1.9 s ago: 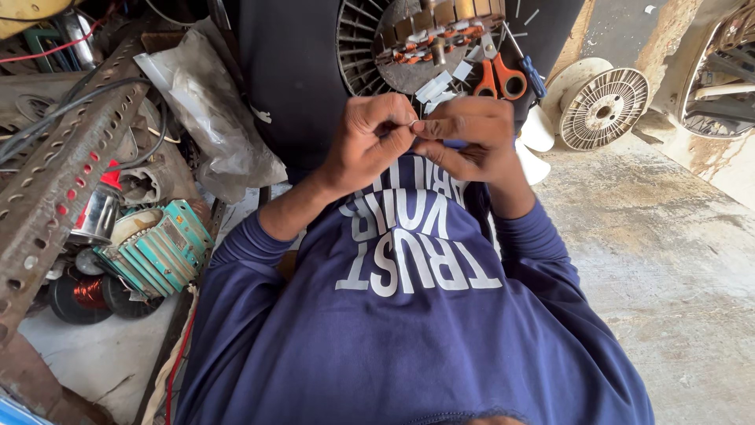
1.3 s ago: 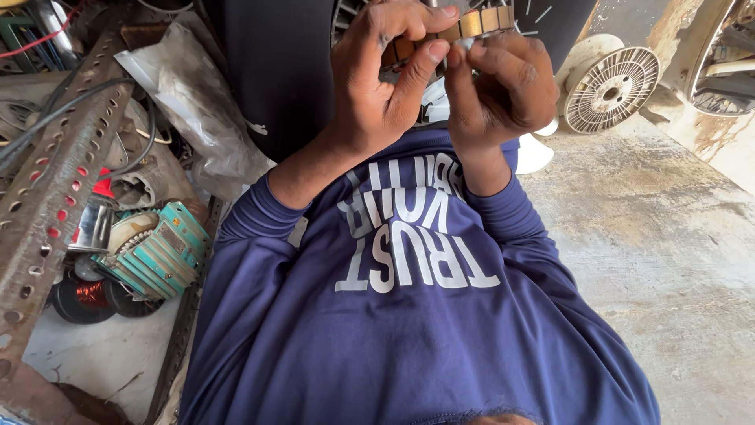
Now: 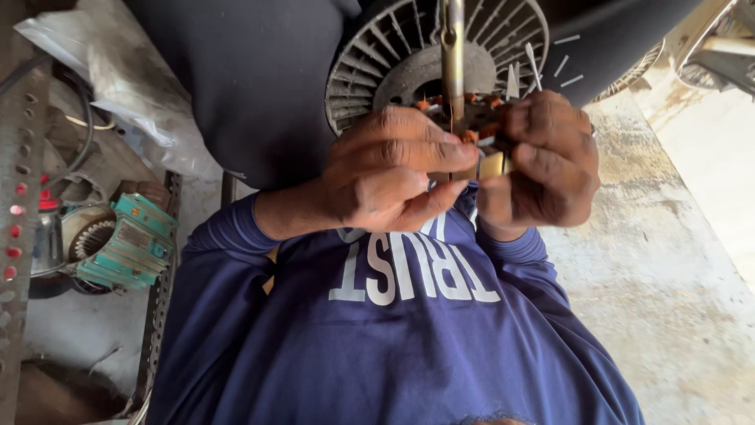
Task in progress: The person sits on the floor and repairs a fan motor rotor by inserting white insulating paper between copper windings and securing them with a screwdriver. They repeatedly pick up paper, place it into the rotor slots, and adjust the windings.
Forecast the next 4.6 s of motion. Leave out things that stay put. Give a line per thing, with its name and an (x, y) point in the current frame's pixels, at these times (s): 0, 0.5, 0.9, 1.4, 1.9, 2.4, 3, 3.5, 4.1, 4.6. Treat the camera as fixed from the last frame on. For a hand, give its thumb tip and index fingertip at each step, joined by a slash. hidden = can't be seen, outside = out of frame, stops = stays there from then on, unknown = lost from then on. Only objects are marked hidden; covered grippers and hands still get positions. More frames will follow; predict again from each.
fan motor rotor with copper windings and shaft: (458, 132) (447, 125) (448, 115) (447, 108) (459, 119) (467, 134) (486, 166) (516, 212) stops
small white insulating paper piece: (486, 146) (471, 166) (475, 157) (476, 152) (492, 136) (490, 144) hidden hidden hidden hidden
small white insulating paper piece: hidden hidden hidden hidden hidden hidden hidden hidden (496, 159) (479, 191)
left hand: (467, 184)/(417, 178) (446, 192)/(432, 188) (457, 179)/(434, 180) (459, 177)/(429, 179) (467, 163)/(462, 126) (472, 167)/(459, 112) (473, 161)/(466, 121) (426, 98)/(393, 44) (454, 178)/(452, 168) (477, 205)/(468, 196)
right hand: (484, 173)/(522, 154) (475, 176)/(518, 173) (479, 166)/(522, 169) (476, 179)/(518, 165) (492, 146)/(528, 142) (495, 147)/(533, 143) (504, 150)/(539, 145) (498, 138)/(504, 131) (507, 159)/(517, 168) (474, 195)/(483, 196)

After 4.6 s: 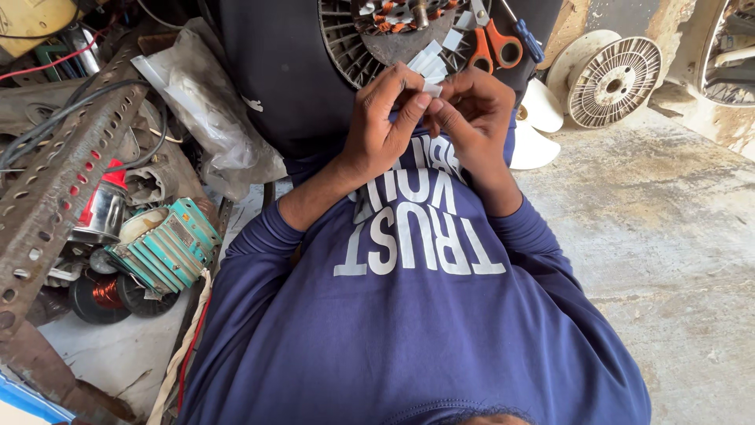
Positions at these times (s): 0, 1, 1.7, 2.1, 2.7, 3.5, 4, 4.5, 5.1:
fan motor rotor with copper windings and shaft: (410, 9) (410, 9) outside (411, 20) (405, 57) (404, 31) (413, 13) stops
small white insulating paper piece: (432, 90) (412, 100) (430, 29) (425, 42) (418, 63) hidden hidden hidden hidden
left hand: (428, 94)/(423, 95) (407, 97)/(400, 105) (414, 42)/outside (424, 50)/outside (410, 76)/(373, 67) (414, 60)/(366, 7) (411, 31)/outside (379, 52)/(347, 31) (407, 91)/(406, 77)
right hand: (433, 101)/(441, 100) (413, 105)/(418, 84) (423, 41)/(438, 19) (443, 41)/(441, 29) (429, 81)/(444, 44) (435, 46)/(443, 8) (479, 43)/(492, 14) (439, 73)/(439, 62) (429, 109)/(433, 99)

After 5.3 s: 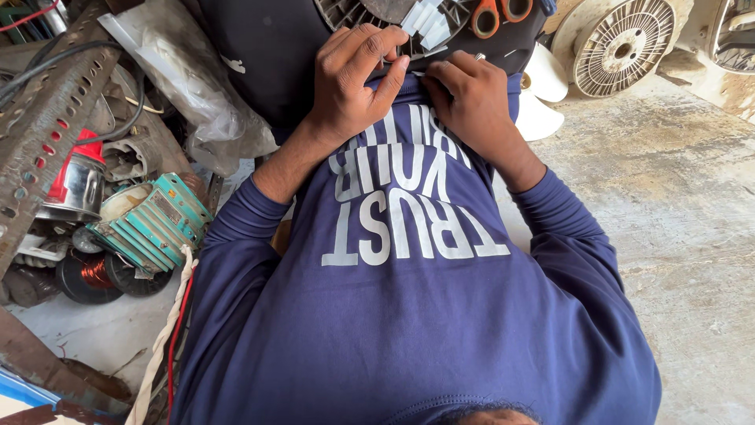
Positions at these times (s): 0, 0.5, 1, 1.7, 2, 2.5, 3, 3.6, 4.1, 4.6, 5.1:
small white insulating paper piece: (418, 74) (432, 70) (429, 63) (421, 35) outside outside outside outside outside outside outside
left hand: (403, 54)/(403, 38) (431, 68)/(429, 75) (420, 60)/(419, 59) (423, 30)/(416, 29) outside outside outside outside outside outside outside
right hand: (424, 81)/(428, 71) (440, 81)/(450, 67) (438, 64)/(443, 67) (423, 49)/(437, 25) outside outside outside (427, 30)/outside (430, 11)/outside (437, 9)/outside (440, 19)/outside

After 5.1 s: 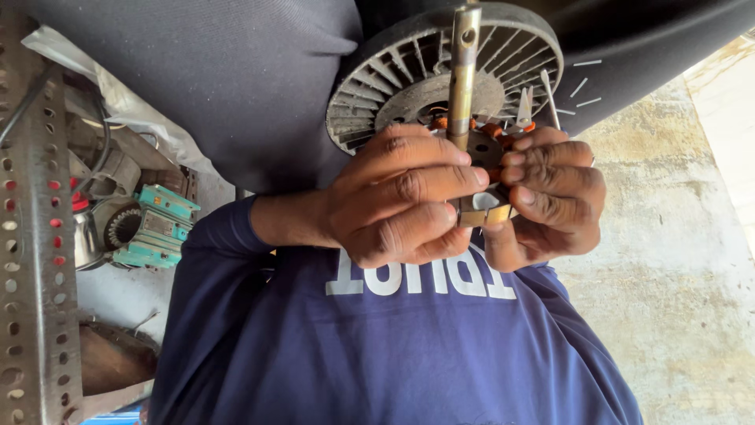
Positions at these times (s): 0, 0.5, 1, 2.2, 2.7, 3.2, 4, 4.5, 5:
fan motor rotor with copper windings and shaft: (462, 163) (469, 184) (478, 195) (485, 222) (485, 222) (485, 222) (485, 222) (485, 222) (549, 234)
small white insulating paper piece: (485, 201) (501, 199) (503, 205) hidden hidden hidden hidden hidden hidden
small white insulating paper piece: hidden hidden hidden (461, 168) hidden hidden (422, 209) (446, 251) (537, 219)
left hand: (475, 224)/(438, 215) (476, 224)/(473, 200) (495, 230)/(503, 174) (424, 214)/(349, 217) (399, 260)/(375, 282) (417, 229)/(418, 234) (413, 211)/(407, 213) (439, 233)/(423, 240) (546, 285)/(598, 238)
right hand: (484, 213)/(516, 196) (500, 194)/(528, 183) (507, 193)/(538, 187) (469, 173)/(467, 173) (433, 184)/(440, 171) (441, 179)/(455, 171) (431, 221)/(425, 227) (451, 278)/(461, 276) (516, 219)/(556, 233)

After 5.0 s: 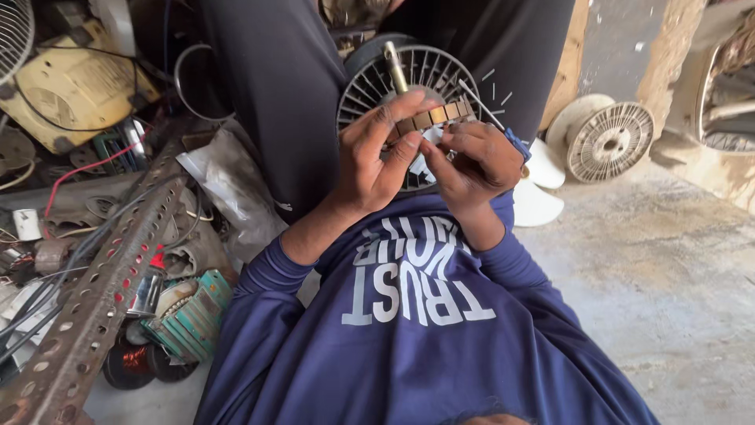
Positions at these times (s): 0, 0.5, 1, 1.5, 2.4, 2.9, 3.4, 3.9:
fan motor rotor with copper windings and shaft: (422, 120) (416, 116) (410, 117) (385, 113) (385, 120) (398, 124) (400, 113) (400, 113)
small white insulating paper piece: (433, 136) (424, 133) (414, 137) (405, 141) hidden hidden hidden hidden
left hand: (417, 129)/(422, 90) (413, 139)/(410, 94) (412, 137)/(397, 101) (401, 155)/(377, 131) (416, 159)/(373, 134) (369, 162)/(341, 121) (393, 182)/(392, 180) (412, 196)/(409, 191)
right hand: (425, 144)/(447, 140) (429, 137)/(440, 124) (431, 138)/(429, 125) (416, 151)/(430, 125) (420, 150)/(423, 115) (434, 168)/(431, 156) (433, 184)/(443, 182) (423, 195)/(429, 196)

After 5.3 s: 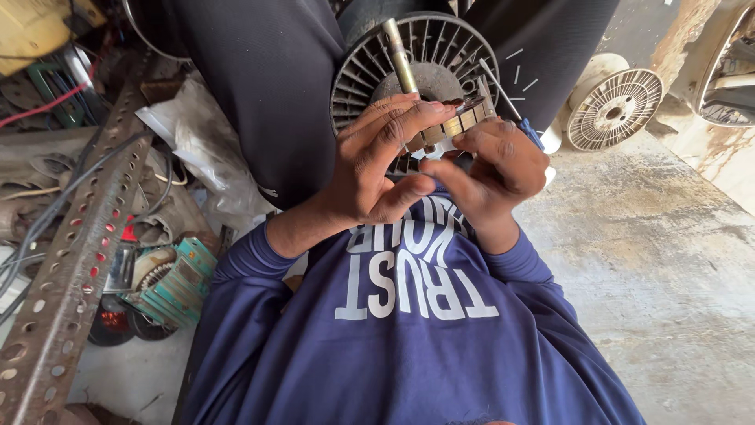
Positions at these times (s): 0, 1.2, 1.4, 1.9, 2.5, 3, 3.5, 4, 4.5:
fan motor rotor with copper windings and shaft: (434, 128) (412, 147) (412, 147) (410, 143) (423, 142) (436, 135) stops
small white insulating paper piece: (446, 144) (424, 168) (426, 165) (424, 164) hidden hidden hidden hidden hidden
small white insulating paper piece: hidden hidden hidden hidden hidden (441, 164) (437, 167) (442, 196) (442, 211)
left hand: (431, 188)/(437, 109) (423, 190)/(391, 167) (433, 183)/(393, 160) (427, 191)/(388, 182) (435, 174)/(388, 150) (390, 187)/(348, 162) (415, 192)/(407, 187) (437, 209)/(435, 205) (438, 220)/(429, 218)
right hand: (428, 163)/(462, 145) (439, 176)/(458, 147) (435, 171)/(461, 149) (424, 178)/(454, 147) (477, 161)/(501, 128) (444, 165)/(454, 151) (453, 171)/(453, 172) (446, 189)/(450, 197) (444, 203)/(443, 212)

